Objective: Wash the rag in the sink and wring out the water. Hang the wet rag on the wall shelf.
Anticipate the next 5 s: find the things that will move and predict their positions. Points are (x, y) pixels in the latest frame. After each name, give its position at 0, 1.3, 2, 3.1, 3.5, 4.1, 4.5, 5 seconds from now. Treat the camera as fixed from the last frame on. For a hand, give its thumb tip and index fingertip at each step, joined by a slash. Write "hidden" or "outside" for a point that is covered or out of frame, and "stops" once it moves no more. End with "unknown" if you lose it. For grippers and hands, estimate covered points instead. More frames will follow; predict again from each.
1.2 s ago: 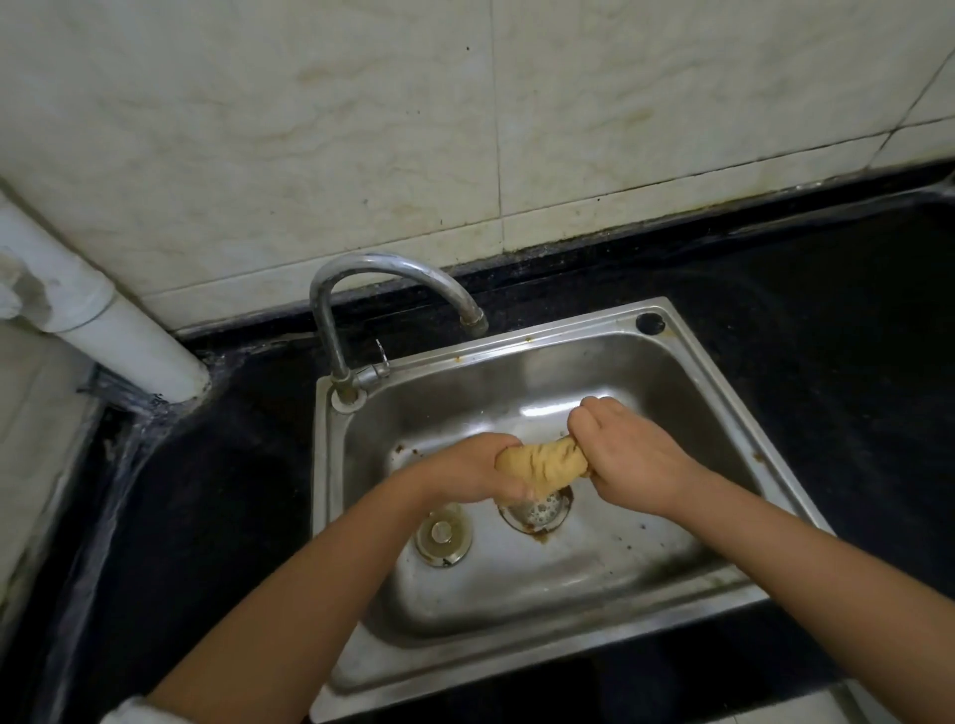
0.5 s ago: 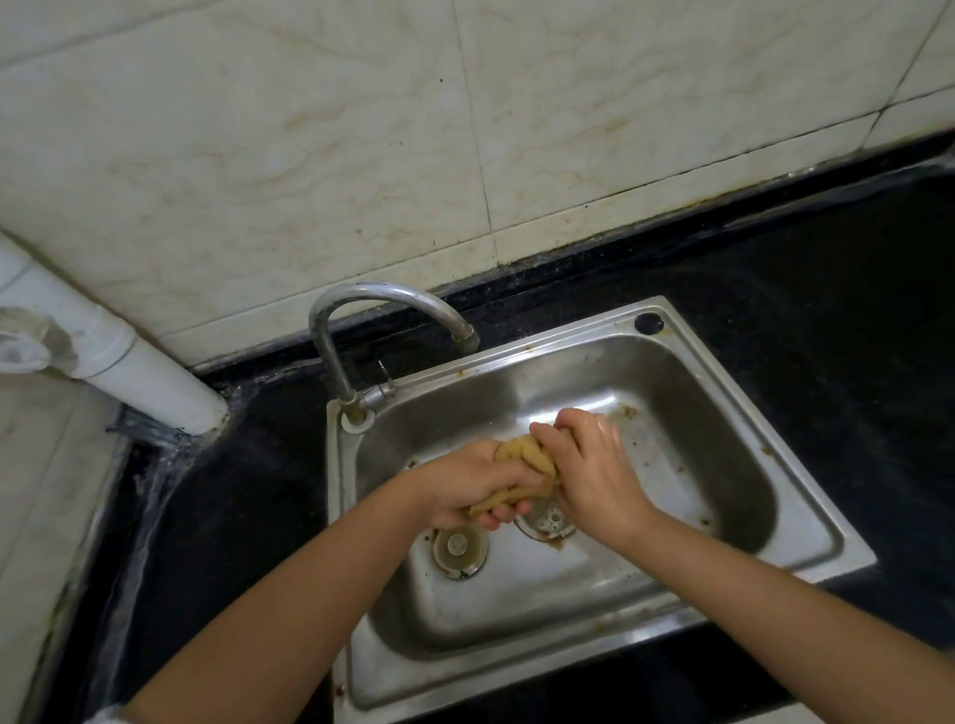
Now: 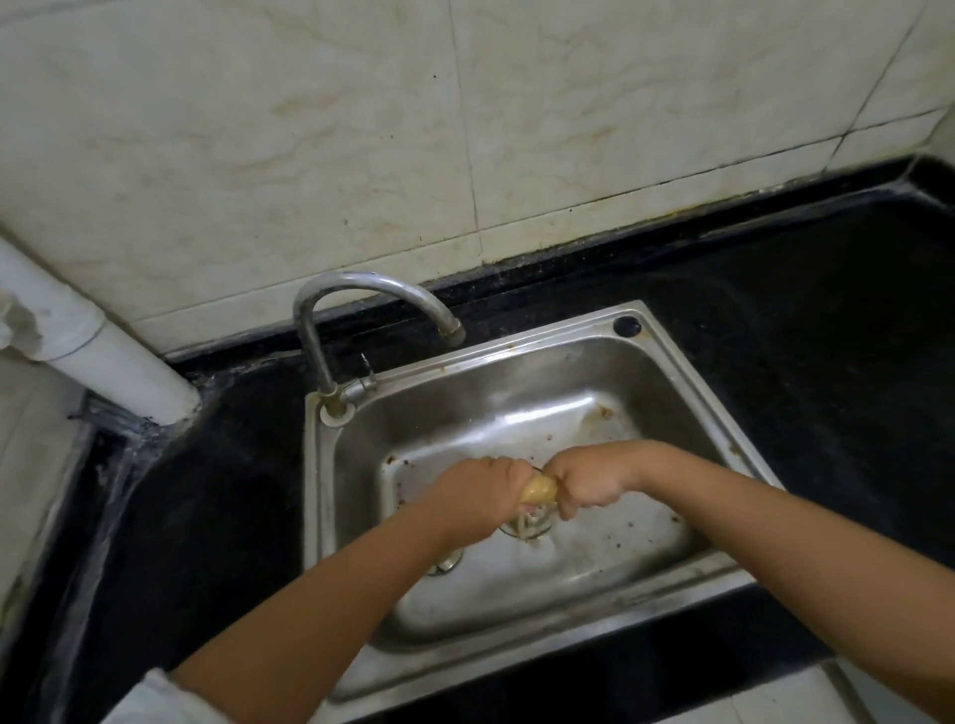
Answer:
yellow rag: (539, 490) (530, 505) (526, 516) (461, 362) (446, 362) (458, 350) (392, 164) outside
left hand: (530, 494)/(519, 468) (515, 494)/(513, 480) (513, 512)/(509, 482) (465, 397)/(440, 338) (397, 340)/(421, 337) (404, 352)/(410, 286) (338, 187)/(344, 118) outside
right hand: (560, 515)/(558, 521) (542, 516)/(542, 533) (529, 542)/(524, 511) (472, 318)/(472, 319) (504, 336)/(479, 312) (482, 299)/(478, 244) (443, 139)/(428, 137) outside

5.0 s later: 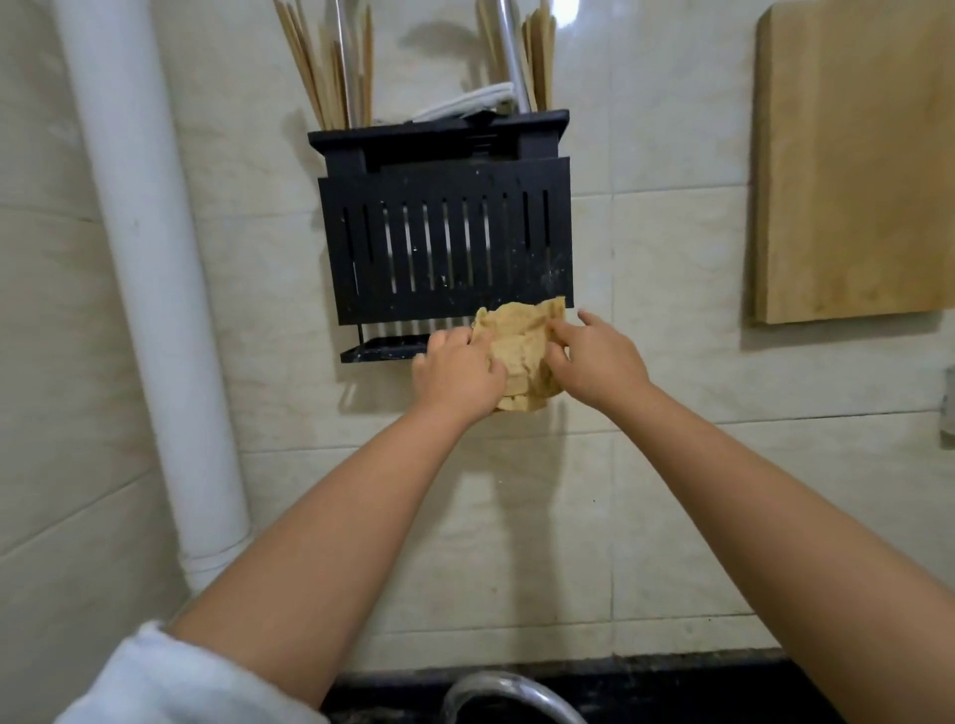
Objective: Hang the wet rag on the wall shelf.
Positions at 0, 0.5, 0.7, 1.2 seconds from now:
left hand: (495, 346)/(485, 319) (493, 347)/(483, 335) (497, 395)/(487, 365) (507, 353)/(490, 326)
right hand: (556, 333)/(551, 322) (560, 338)/(566, 339) (540, 384)/(551, 364) (532, 358)/(541, 343)

